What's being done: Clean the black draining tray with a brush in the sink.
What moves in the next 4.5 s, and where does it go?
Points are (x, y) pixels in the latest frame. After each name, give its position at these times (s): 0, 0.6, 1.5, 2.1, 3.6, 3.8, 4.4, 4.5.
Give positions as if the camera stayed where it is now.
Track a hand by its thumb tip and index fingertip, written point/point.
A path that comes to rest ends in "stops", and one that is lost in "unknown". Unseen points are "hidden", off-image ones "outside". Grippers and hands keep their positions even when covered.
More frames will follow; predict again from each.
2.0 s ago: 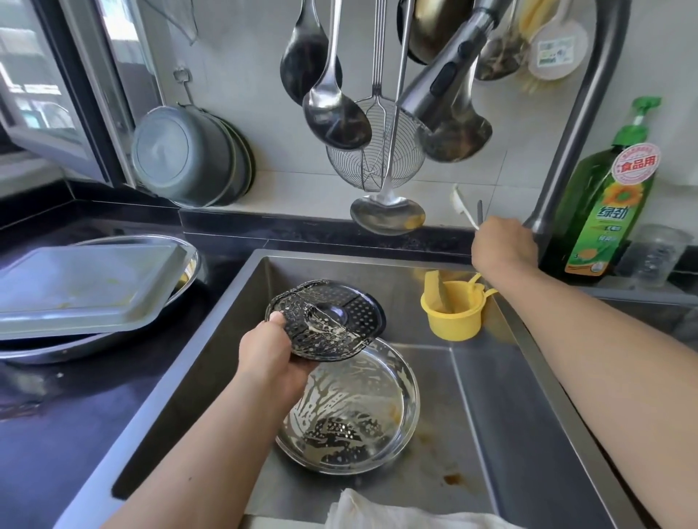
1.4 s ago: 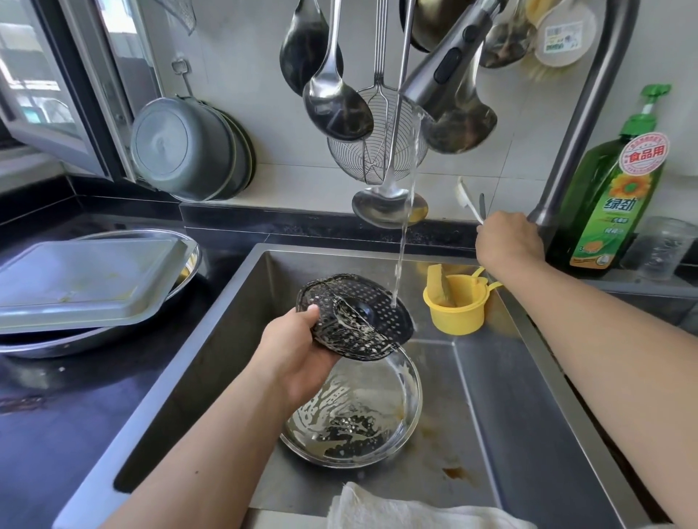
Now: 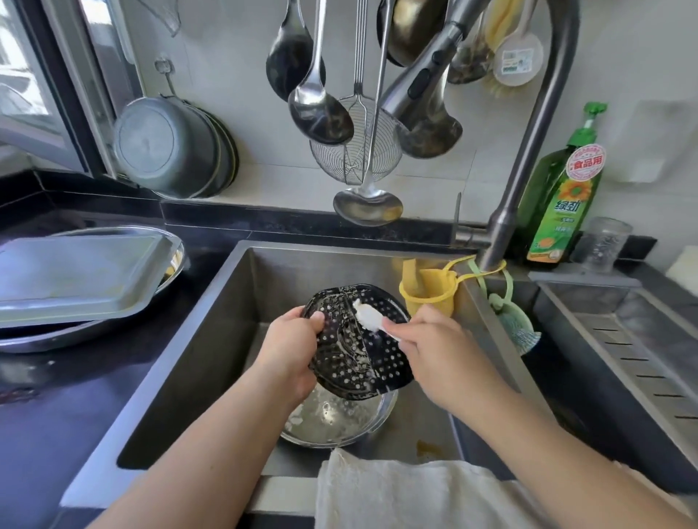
black perforated draining tray: (358, 341) (376, 360) (364, 349) (358, 340) (368, 336) (346, 332) (356, 318) (352, 325)
small white brush: (373, 320) (379, 309) (371, 310) (377, 312) (390, 291) (367, 338) (375, 310) (370, 322)
left hand: (321, 322)/(335, 315) (333, 328)/(350, 321) (328, 320)/(344, 314) (320, 315)/(337, 309) (322, 317)/(340, 313) (304, 311)/(322, 305) stops
right hand: (401, 333)/(378, 314) (402, 325)/(387, 319) (397, 330)/(372, 305) (405, 330)/(383, 305) (417, 313)/(393, 287) (397, 349)/(367, 329) (403, 329)/(379, 305) (397, 337)/(372, 313)

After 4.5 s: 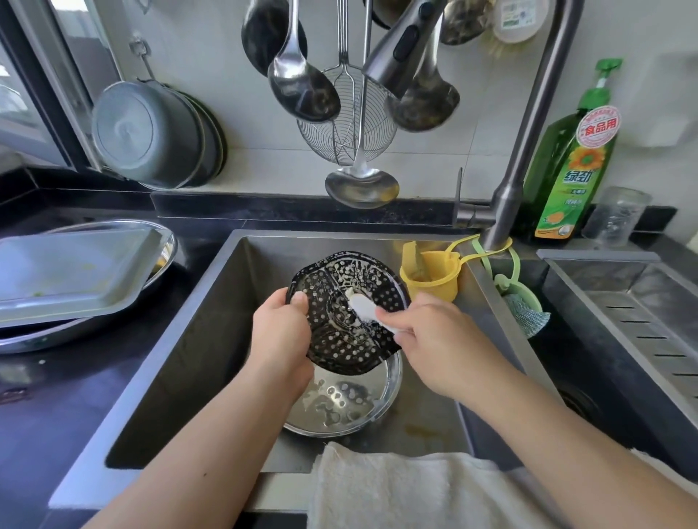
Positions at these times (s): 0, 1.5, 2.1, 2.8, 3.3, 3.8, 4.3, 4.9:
black perforated draining tray: (348, 312) (323, 298) (311, 296) (347, 279) (381, 312) (388, 295) (315, 273) (320, 289)
small white brush: (366, 309) (382, 294) (364, 313) (320, 324) (368, 270) (342, 302) (374, 305) (382, 297)
left hand: (300, 302)/(320, 294) (272, 286)/(290, 280) (260, 295)/(276, 284) (295, 279)/(319, 270) (358, 311)/(375, 289) (362, 327)/(373, 289) (281, 286)/(286, 259) (283, 292)/(293, 273)
right hand: (395, 324)/(368, 300) (412, 310)/(387, 288) (397, 330)/(367, 307) (352, 348)/(317, 321) (406, 300)/(380, 260) (373, 326)/(345, 299) (406, 327)/(378, 300) (412, 316)/(388, 292)

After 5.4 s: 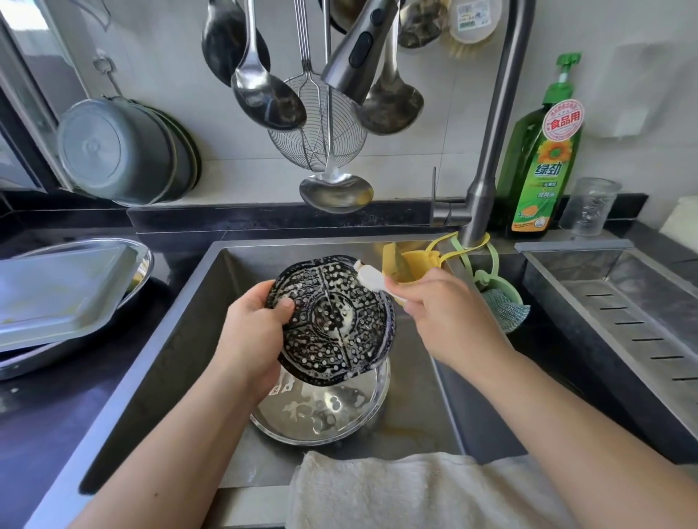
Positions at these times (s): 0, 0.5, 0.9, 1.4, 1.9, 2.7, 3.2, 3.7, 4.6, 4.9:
black perforated draining tray: (332, 320) (340, 323) (348, 332) (349, 332) (294, 296) (288, 299) (320, 303) (323, 358) (333, 318) (340, 316)
small white brush: (374, 279) (377, 268) (352, 272) (318, 294) (334, 325) (355, 309) (413, 254) (407, 260) (364, 287) (382, 270)
left hand: (286, 307)/(301, 289) (297, 306)/(314, 288) (310, 310)/(328, 296) (310, 313)/(327, 297) (252, 303)/(256, 282) (252, 313)/(255, 292) (303, 337)/(307, 299) (301, 338)/(287, 342) (323, 313)/(328, 297) (325, 315)/(336, 299)
right hand: (409, 300)/(381, 276) (398, 296)/(384, 263) (376, 302)/(358, 268) (353, 320)/(327, 285) (367, 336)/(338, 312) (384, 326)/(359, 301) (431, 284)/(421, 252) (428, 287)/(416, 255) (392, 306)/(373, 275) (407, 297)/(390, 263)

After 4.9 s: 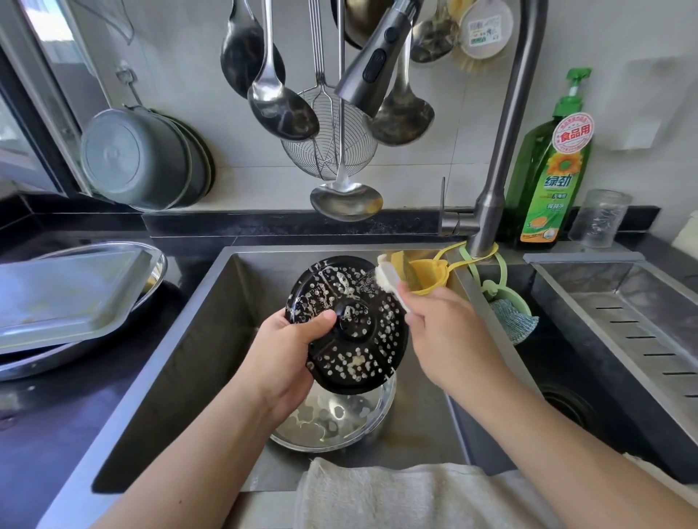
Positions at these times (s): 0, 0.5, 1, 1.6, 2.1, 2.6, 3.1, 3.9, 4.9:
black perforated draining tray: (348, 323) (347, 324) (338, 320) (345, 318) (351, 327) (356, 327) (345, 316) (357, 344) (367, 346)
small white brush: (390, 278) (365, 282) (362, 289) (344, 284) (375, 270) (379, 262) (384, 270) (344, 286) (354, 285)
left hand: (333, 322)/(344, 307) (331, 318)/(342, 303) (325, 313)/(336, 299) (338, 315)/(350, 302) (343, 323)/(353, 319) (343, 325)/(352, 312) (330, 312)/(342, 296) (354, 332)/(359, 327) (357, 333)/(365, 321)
right hand: (414, 306)/(399, 272) (397, 305)/(378, 271) (386, 322)/(365, 285) (370, 318)/(353, 281) (392, 302)/(380, 266) (400, 298)/(389, 260) (403, 303)/(391, 265) (377, 313)/(356, 276) (383, 311)/(360, 279)

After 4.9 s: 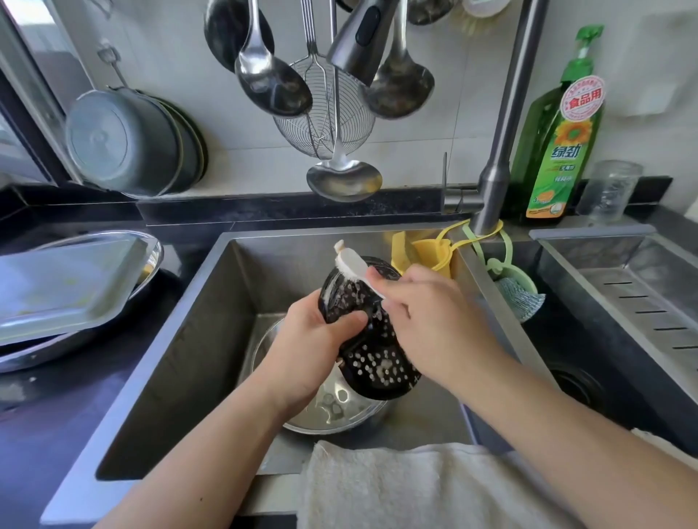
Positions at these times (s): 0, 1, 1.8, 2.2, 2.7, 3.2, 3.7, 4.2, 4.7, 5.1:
black perforated draining tray: (369, 328) (354, 291) (308, 255) (314, 279) (309, 252) (296, 250) (289, 259) (340, 276) (337, 286) (320, 278)
small white brush: (354, 266) (344, 272) (328, 297) (335, 296) (326, 288) (301, 310) (340, 284) (334, 268) (350, 271) (334, 300)
left hand: (359, 316)/(366, 302) (358, 329)/(368, 280) (256, 258)/(303, 244) (279, 259)/(321, 256) (270, 257)/(315, 249) (250, 260)/(293, 250) (258, 266)/(281, 257) (323, 278)/(340, 272) (305, 269)/(325, 265) (288, 267)/(303, 261)
right hand: (384, 292)/(360, 260) (378, 298)/(353, 266) (366, 316)/(336, 289) (373, 316)/(343, 287) (364, 313)/(334, 285) (343, 337)/(307, 308) (373, 310)/(347, 280) (365, 309)/(346, 269) (379, 305)/(357, 270) (368, 330)/(339, 296)

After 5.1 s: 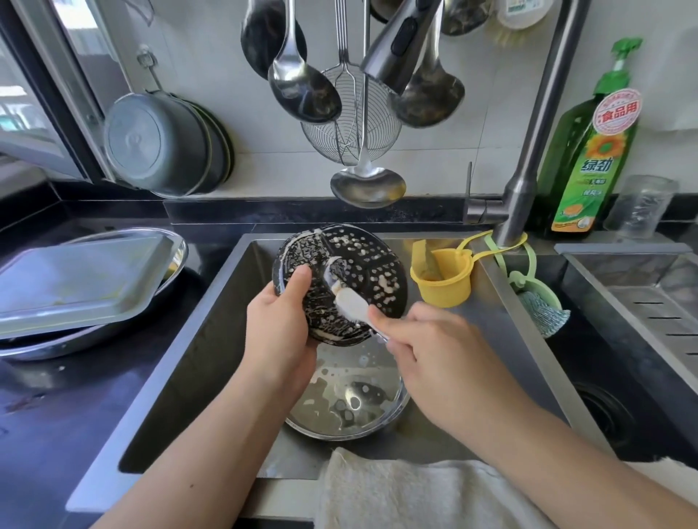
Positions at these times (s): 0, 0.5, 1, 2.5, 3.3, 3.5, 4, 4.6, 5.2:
black perforated draining tray: (341, 284) (324, 284) (320, 279) (329, 284) (326, 292) (311, 284) (313, 280) (361, 288) (370, 296)
small white brush: (356, 307) (409, 264) (382, 310) (383, 296) (404, 288) (392, 293) (366, 320) (395, 278) (392, 275)
left hand: (311, 271)/(325, 266) (292, 275)/(303, 268) (289, 272)/(297, 264) (301, 269)/(306, 257) (295, 273)/(304, 266) (286, 270)/(295, 261) (283, 269)/(288, 259) (337, 289)/(334, 262) (351, 293)/(351, 267)
right hand: (388, 338)/(361, 303) (431, 292)/(426, 310) (404, 326)/(421, 367) (406, 306)/(430, 345) (422, 300)/(442, 340) (411, 306)/(432, 346) (385, 326)/(420, 365) (415, 295)/(432, 340) (418, 289)/(439, 333)

